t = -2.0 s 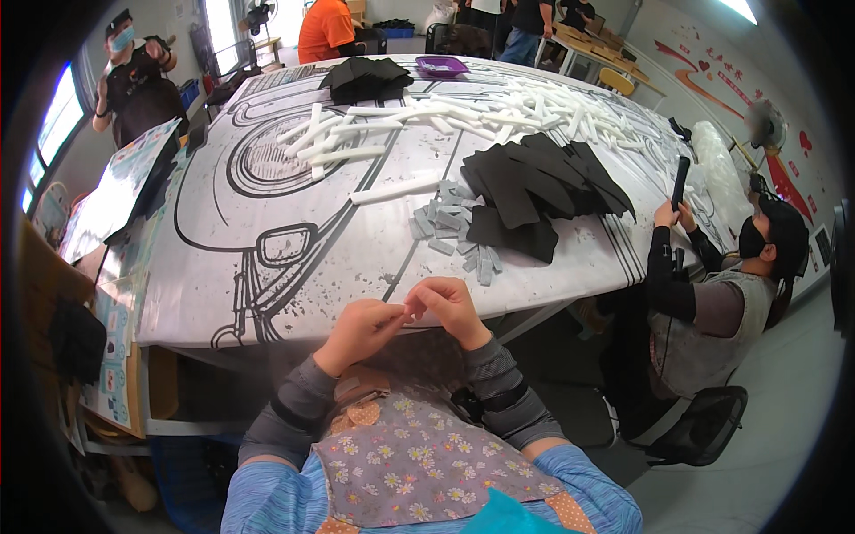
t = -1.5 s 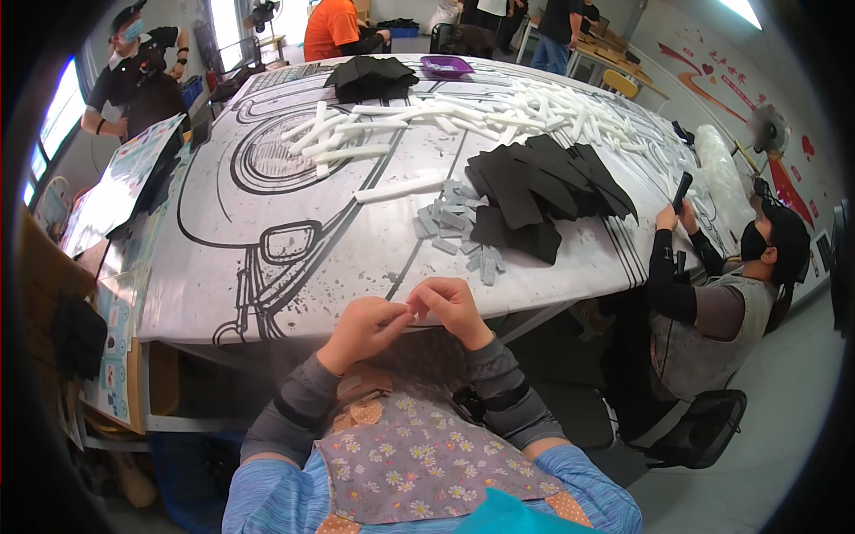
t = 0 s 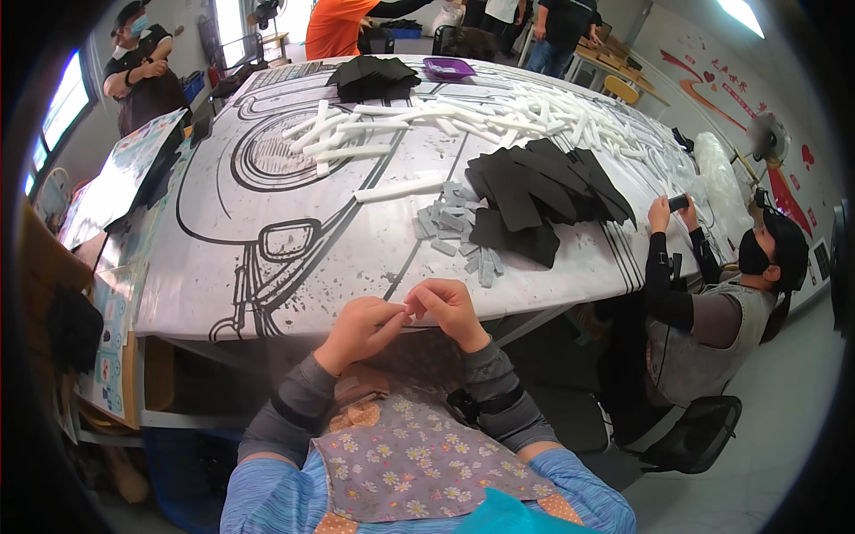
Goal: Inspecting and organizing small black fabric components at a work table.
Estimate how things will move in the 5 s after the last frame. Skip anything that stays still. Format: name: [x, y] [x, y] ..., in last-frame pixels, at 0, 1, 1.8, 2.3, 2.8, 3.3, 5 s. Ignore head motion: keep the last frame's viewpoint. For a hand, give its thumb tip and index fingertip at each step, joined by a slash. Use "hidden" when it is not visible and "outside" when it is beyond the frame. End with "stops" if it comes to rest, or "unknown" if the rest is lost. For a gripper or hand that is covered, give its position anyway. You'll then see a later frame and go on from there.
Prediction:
right hand: [418, 291]/[406, 303] [417, 292]/[407, 304] [417, 292]/[406, 303] [418, 290]/[406, 301] [696, 438]/[727, 438] [663, 502]/outside unknown

